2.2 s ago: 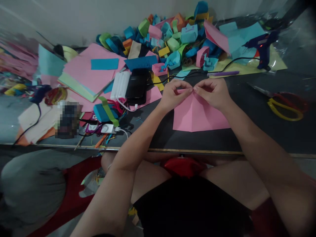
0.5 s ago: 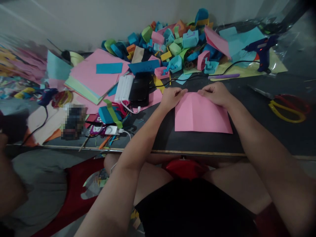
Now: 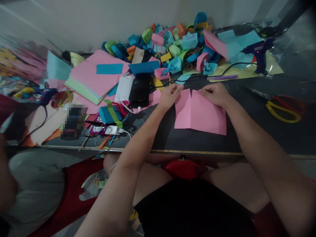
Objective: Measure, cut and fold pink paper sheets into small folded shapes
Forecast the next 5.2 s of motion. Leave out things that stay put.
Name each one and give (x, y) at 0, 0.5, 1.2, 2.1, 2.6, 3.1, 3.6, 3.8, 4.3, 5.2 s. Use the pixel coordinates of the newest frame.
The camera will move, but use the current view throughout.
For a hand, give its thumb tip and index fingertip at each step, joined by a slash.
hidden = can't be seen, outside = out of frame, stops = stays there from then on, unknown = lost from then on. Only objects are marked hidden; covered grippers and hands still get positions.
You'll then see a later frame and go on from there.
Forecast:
pink paper sheet: (203, 112) (199, 98) (196, 93) (195, 93) (195, 93) (199, 90) (199, 82) (199, 82) (198, 76) (210, 68)
pink paper strip: hidden hidden hidden hidden hidden hidden (171, 74) (168, 73) (169, 72) (145, 68)
left hand: (184, 85)/(178, 92) (178, 82)/(173, 86) (171, 78)/(166, 90) (171, 79)/(166, 90) (170, 80)/(165, 90) (173, 77)/(170, 84) (175, 78)/(170, 78) (172, 77)/(166, 75) (170, 76)/(166, 78) (143, 71)/(143, 75)
right hand: (195, 91)/(202, 96) (207, 88)/(210, 86) (209, 75)/(208, 81) (210, 77)/(211, 86) (211, 76)/(211, 86) (214, 74)/(214, 85) (205, 77)/(206, 79) (207, 77)/(207, 83) (212, 73)/(212, 88) (225, 70)/(223, 84)

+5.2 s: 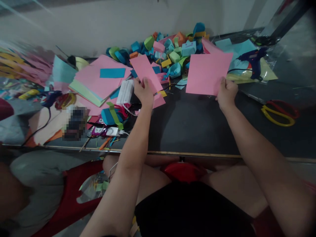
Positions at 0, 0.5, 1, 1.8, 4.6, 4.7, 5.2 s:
pink paper sheet: (207, 74) (206, 76) (205, 77) (202, 79) (197, 106) stops
pink paper strip: (146, 73) (159, 79) (153, 77) (171, 100) (195, 94) (196, 95) (191, 92)
blue paper strip: (113, 73) (113, 73) (113, 73) (113, 73) hidden (194, 88) (196, 85)
left hand: (144, 75)/(144, 79) (155, 79)/(154, 82) (147, 81)/(150, 81) (179, 101)/(172, 89) (177, 97)/(187, 86) (178, 97)/(189, 86) (181, 95)/(171, 78)
right hand: (222, 75)/(220, 89) (221, 79)/(221, 89) (218, 76)/(218, 89) (215, 80)/(217, 89) (193, 106)/(193, 82) (192, 105)/(193, 86) (191, 101)/(195, 93)

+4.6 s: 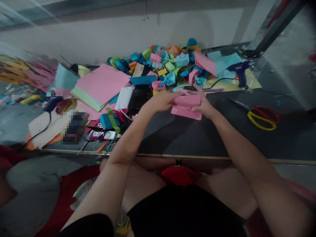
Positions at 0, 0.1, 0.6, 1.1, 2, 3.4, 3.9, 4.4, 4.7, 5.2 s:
pink paper sheet: (187, 112) (187, 112) (187, 112) (187, 112) (187, 112) (188, 107) (190, 107) (191, 107) (184, 106) (184, 109)
pink paper strip: (187, 101) (188, 102) (184, 99) (184, 100) (183, 99) (157, 88) (155, 93) stops
left hand: (172, 103)/(181, 93) (172, 103)/(182, 93) (176, 101)/(167, 86) (173, 100)/(172, 94) (170, 98)/(170, 88) (188, 121)/(192, 109) (184, 119)/(192, 111) (186, 120)/(189, 107) (184, 121)/(186, 103) (179, 103)/(178, 97)
right hand: (185, 112)/(186, 90) (185, 111)/(186, 93) (185, 107)/(189, 100) unknown

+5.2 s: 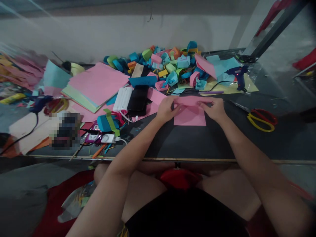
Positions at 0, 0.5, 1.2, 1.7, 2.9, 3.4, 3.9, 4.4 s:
pink paper sheet: (190, 111) (181, 121) (183, 125) (185, 127) (187, 128) stops
left hand: (181, 105)/(179, 98) (180, 105)/(178, 106) (178, 107)/(176, 108) (181, 108)/(181, 110) (187, 107)/(183, 108) (186, 105)/(182, 107) (181, 106)/(177, 111) (181, 106)/(179, 111)

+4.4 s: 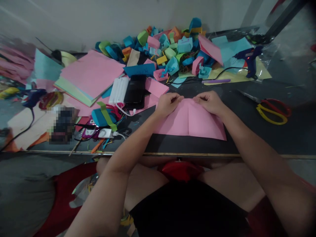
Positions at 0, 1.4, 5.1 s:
pink paper sheet: (190, 119) (189, 121) (175, 94)
left hand: (182, 97)/(180, 103) (187, 98)/(187, 100) (162, 83)/(159, 93)
right hand: (190, 99)/(193, 103) (188, 99)/(189, 102) (219, 75)/(220, 88)

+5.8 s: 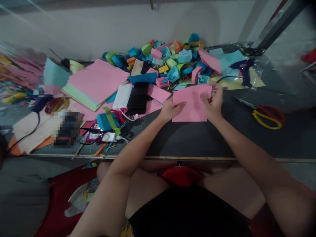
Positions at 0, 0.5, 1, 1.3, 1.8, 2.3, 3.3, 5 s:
pink paper sheet: (192, 104) (186, 94) (198, 79) (223, 12) (207, 58) (213, 62) stops
pink paper strip: (159, 94) (159, 94) (159, 94) (159, 94) (159, 94) (159, 94) (154, 90) (173, 93)
left hand: (185, 101)/(181, 100) (179, 95)/(175, 93) (180, 96)/(178, 89) (181, 96)/(182, 94) (183, 98)/(185, 100) (184, 101)/(184, 105) (159, 95)/(160, 89) (155, 85)/(157, 89)
right hand: (198, 91)/(202, 87) (194, 99)/(192, 101) (207, 81)/(205, 83) (235, 31)/(232, 19) (211, 74)/(212, 61) (206, 85)/(203, 77) (182, 103)/(183, 101) (185, 93)/(182, 89)

